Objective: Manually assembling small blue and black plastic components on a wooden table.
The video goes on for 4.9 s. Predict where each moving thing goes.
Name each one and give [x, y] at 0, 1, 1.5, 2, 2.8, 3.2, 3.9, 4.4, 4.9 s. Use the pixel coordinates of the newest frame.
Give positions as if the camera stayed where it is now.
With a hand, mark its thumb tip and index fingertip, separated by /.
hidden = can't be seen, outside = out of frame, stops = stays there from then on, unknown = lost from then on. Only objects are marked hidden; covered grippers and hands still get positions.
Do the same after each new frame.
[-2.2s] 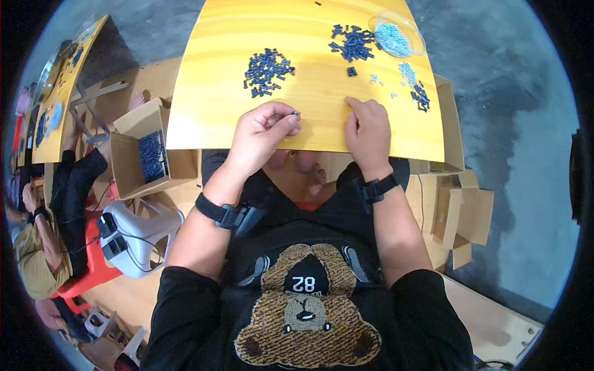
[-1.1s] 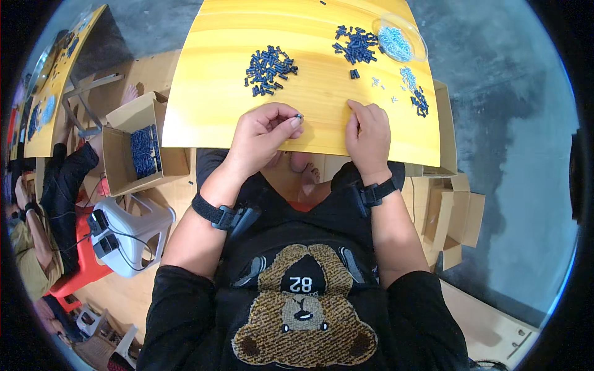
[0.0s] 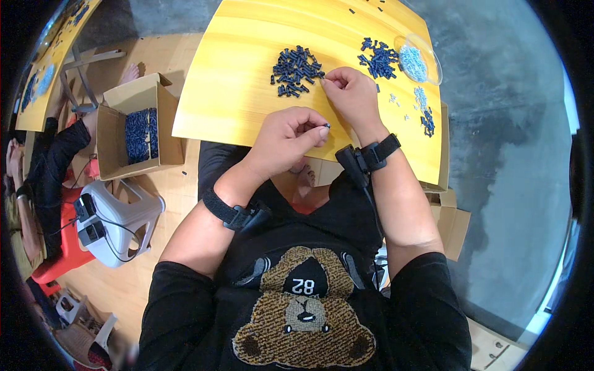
black plastic socket with blue insert: [327, 126] [325, 124] [324, 122] [325, 122] [335, 143] [332, 145] stops
small black plastic plug: [322, 79] [341, 96] [344, 98] [361, 121] [344, 146] [340, 147] [335, 142] stops
left hand: [326, 131]/[325, 128] [325, 129]/[324, 128] [323, 128]/[323, 126] [321, 127]/[322, 123] [330, 149]/[333, 141] [329, 150]/[331, 142] [325, 149]/[327, 140] stops
right hand: [326, 81]/[331, 82] [351, 99]/[351, 97] [349, 99]/[349, 96] [362, 125]/[360, 117] [352, 144]/[350, 139] [350, 143]/[345, 140] [345, 139]/[342, 141] stops

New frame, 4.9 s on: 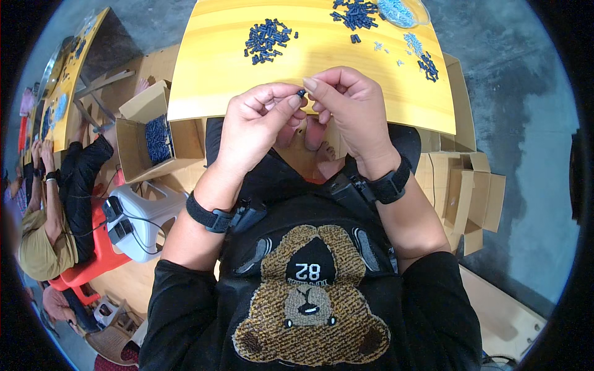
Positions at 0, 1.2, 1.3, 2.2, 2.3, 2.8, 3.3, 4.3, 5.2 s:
black plastic socket with blue insert: [301, 94] [300, 95] [300, 95] [296, 95] [297, 93] [293, 92] [289, 93] [291, 97] [294, 89]
small black plastic plug: [303, 91] [302, 92] [302, 92] [298, 93] [300, 91] [296, 89] [289, 89] [291, 93] [296, 84]
left hand: [296, 99]/[300, 92] [292, 98]/[298, 93] [292, 98]/[298, 94] [291, 100]/[295, 93] [290, 98]/[295, 91] [283, 97]/[293, 90] [280, 97]/[289, 90] [284, 101]/[289, 96] [286, 91]/[294, 92]
right hand: [309, 81]/[311, 86] [309, 83]/[310, 87] [310, 83]/[310, 87] [303, 87]/[306, 89] [306, 84]/[309, 86] [302, 80]/[304, 83] [294, 81]/[297, 83] [295, 86]/[298, 90] [297, 105]/[299, 85]

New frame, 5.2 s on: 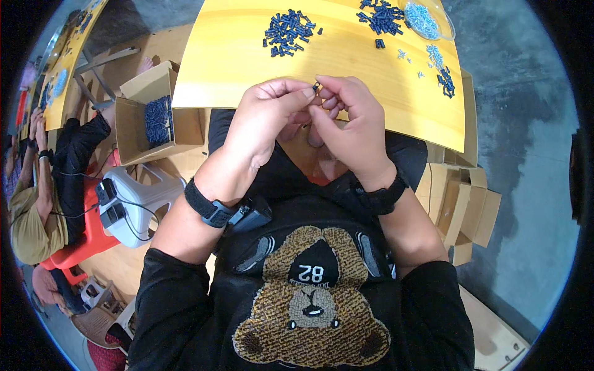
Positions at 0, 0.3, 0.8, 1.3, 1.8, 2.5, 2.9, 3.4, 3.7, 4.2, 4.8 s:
black plastic socket with blue insert: [315, 89] [318, 96] [318, 103] [327, 111] [322, 118] [317, 117] [315, 118] [313, 119] [312, 120] hidden hidden
small black plastic plug: [317, 84] [320, 92] [318, 101] [327, 108] [323, 116] [319, 116] [317, 116] [314, 117] [313, 118] hidden hidden
left hand: [306, 90]/[314, 92] [311, 96]/[320, 97] [313, 103]/[323, 105] [322, 112]/[333, 114] [318, 120]/[330, 120] [316, 116]/[323, 115] [316, 114]/[323, 115] [316, 113]/[322, 112] [307, 119]/[314, 119] [155, 140]/[159, 140] [212, 44]/[217, 36]
right hand: [317, 106]/[322, 85] [319, 111]/[325, 92] [320, 119]/[325, 104] [329, 129]/[333, 111] [324, 134]/[328, 119] [320, 130]/[329, 131] [322, 130]/[328, 129] [324, 127]/[330, 128] [327, 132]/[335, 129] [337, 116]/[343, 117] [333, 113]/[339, 112]

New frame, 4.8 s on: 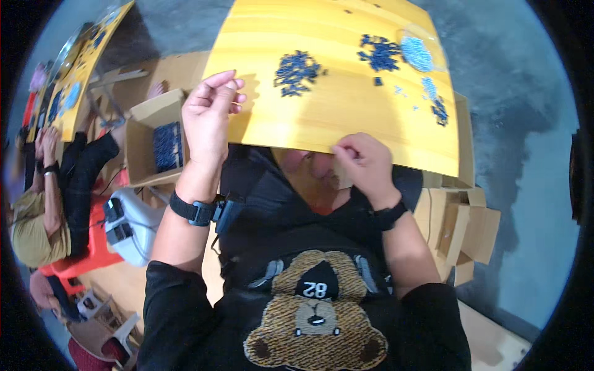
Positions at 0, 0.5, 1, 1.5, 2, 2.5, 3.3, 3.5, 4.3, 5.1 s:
small black plastic socket: [376, 82] [376, 82] [376, 82] [376, 82] [376, 82] [373, 87] hidden hidden hidden [321, 105]
left hand: [230, 82]/[234, 74] [302, 106]/[306, 98] [302, 111]/[306, 104] [303, 111]/[307, 104] [304, 111]/[309, 102] [304, 111]/[308, 104] [332, 121]/[340, 123] [333, 123]/[342, 125] [334, 128]/[337, 130] [314, 107]/[319, 106]
right hand: [338, 149]/[343, 148] [342, 153]/[343, 153] [348, 152]/[348, 152] [385, 92]/[387, 78] [385, 83]/[385, 77] [379, 91]/[379, 87] [341, 134]/[338, 121] [343, 137]/[340, 124] [343, 141]/[344, 133] [416, 122]/[419, 117]

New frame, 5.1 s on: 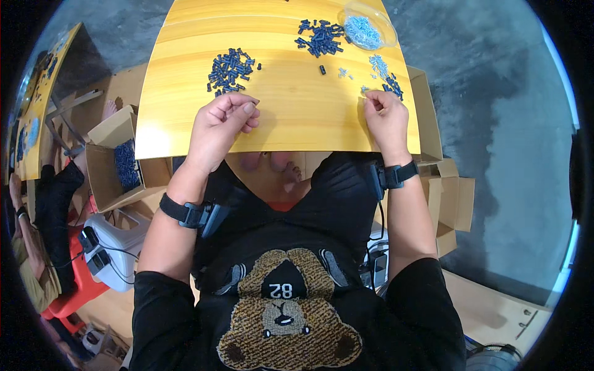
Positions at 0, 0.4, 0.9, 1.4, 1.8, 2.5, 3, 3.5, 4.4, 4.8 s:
small black plastic socket: [256, 102] [260, 103] [261, 105] [260, 105] [259, 105] [257, 104] [277, 124] [277, 131] [249, 109] [246, 106]
tiny light blue plastic insert: hidden hidden [345, 75] [340, 82] [338, 84] [316, 97] [290, 115] [276, 128] [251, 107] [248, 105]
left hand: [249, 105]/[255, 103] [253, 110]/[257, 105] [256, 110]/[259, 106] [256, 110]/[259, 107] [256, 112]/[258, 106] [253, 110]/[258, 104] [271, 131]/[275, 123] [274, 134]/[277, 130] [245, 115]/[250, 113] [240, 111]/[245, 107]
right hand: [366, 102]/[369, 96] [358, 81]/[357, 79] [353, 77]/[353, 79] [347, 84]/[347, 83] [344, 85]/[347, 85] [344, 94]/[347, 95] [300, 115]/[293, 113] [282, 125]/[278, 124] [275, 122]/[270, 106] [272, 74]/[277, 67]

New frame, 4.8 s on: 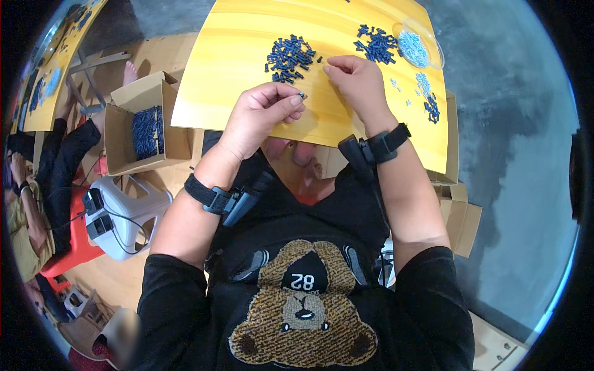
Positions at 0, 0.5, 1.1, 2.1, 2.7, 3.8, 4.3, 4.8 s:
small black plastic socket: [302, 96] [306, 100] [297, 94] [297, 92] [310, 107] [323, 125] [321, 126] hidden
tiny light blue plastic insert: [304, 96] [308, 99] [299, 93] [300, 92] [313, 107] [324, 125] [323, 125] hidden
small black plastic plug: [319, 59] [318, 58] hidden [328, 116] [338, 117] [332, 130] [330, 132] [327, 135]
left hand: [296, 100]/[300, 96] [301, 103]/[304, 102] [293, 98]/[298, 95] [293, 95]/[298, 93] [305, 110]/[310, 108] [319, 127]/[322, 125] [318, 128]/[320, 126] unknown
right hand: [327, 70]/[331, 64] [321, 62]/[325, 58] [332, 98]/[334, 98] [330, 119]/[327, 112] [341, 119]/[339, 111] [338, 133]/[334, 124] [335, 133]/[332, 125] [330, 137]/[329, 129]

